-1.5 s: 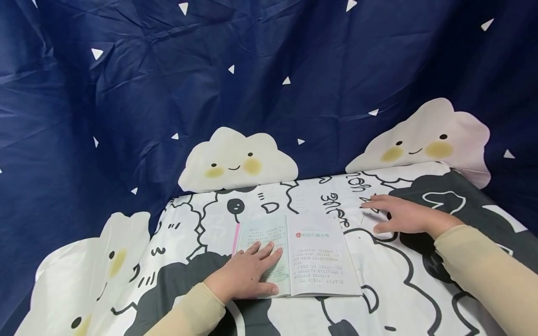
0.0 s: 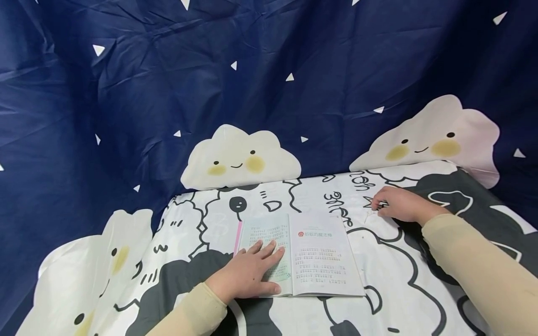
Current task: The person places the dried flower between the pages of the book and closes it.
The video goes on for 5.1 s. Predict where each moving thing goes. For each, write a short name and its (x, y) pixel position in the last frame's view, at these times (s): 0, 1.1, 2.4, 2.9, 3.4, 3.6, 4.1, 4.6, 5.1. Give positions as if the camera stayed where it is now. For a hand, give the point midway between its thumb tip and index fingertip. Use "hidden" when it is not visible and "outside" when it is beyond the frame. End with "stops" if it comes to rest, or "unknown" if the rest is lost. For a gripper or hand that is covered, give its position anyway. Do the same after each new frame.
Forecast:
small dried flower sprig: (372, 212) (371, 213) (324, 229) (313, 241) (310, 244) (310, 244) (314, 246) stops
right hand: (382, 212) (381, 213) (336, 224) (327, 237) (323, 238) (324, 238) (330, 232) (341, 228) (348, 234)

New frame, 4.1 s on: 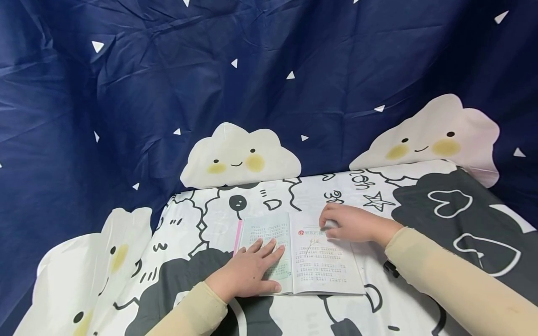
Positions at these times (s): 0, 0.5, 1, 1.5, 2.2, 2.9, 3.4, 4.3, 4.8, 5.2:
right hand: (330, 231) (341, 227) (349, 233) (351, 236) (350, 236) (350, 235) stops

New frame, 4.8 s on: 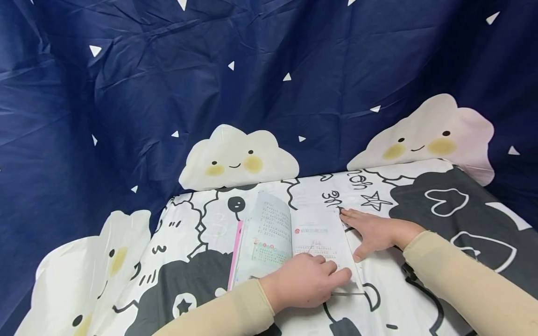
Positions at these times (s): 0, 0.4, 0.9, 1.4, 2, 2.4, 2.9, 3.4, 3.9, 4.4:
left hand: (340, 279) (338, 262) (310, 256) (279, 256) (258, 284) (262, 288) (257, 277) (258, 273) (264, 259) (273, 259)

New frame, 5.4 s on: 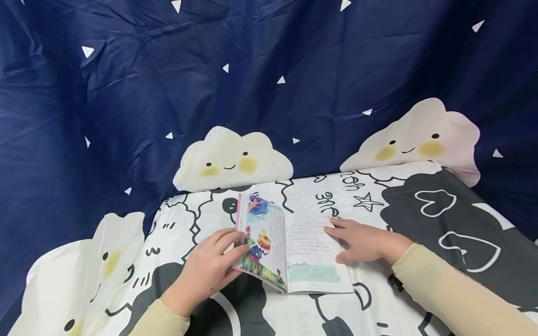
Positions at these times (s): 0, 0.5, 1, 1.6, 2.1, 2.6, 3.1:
children's book with pink cover: (290, 249) (304, 248) (311, 247) (313, 245) (315, 252) (315, 252) hidden
left hand: (253, 257) (289, 251) (301, 250) (338, 259) (321, 274) (294, 260) unknown
right hand: (336, 244) (337, 243) (337, 236) (341, 215) (339, 237) (340, 239) unknown

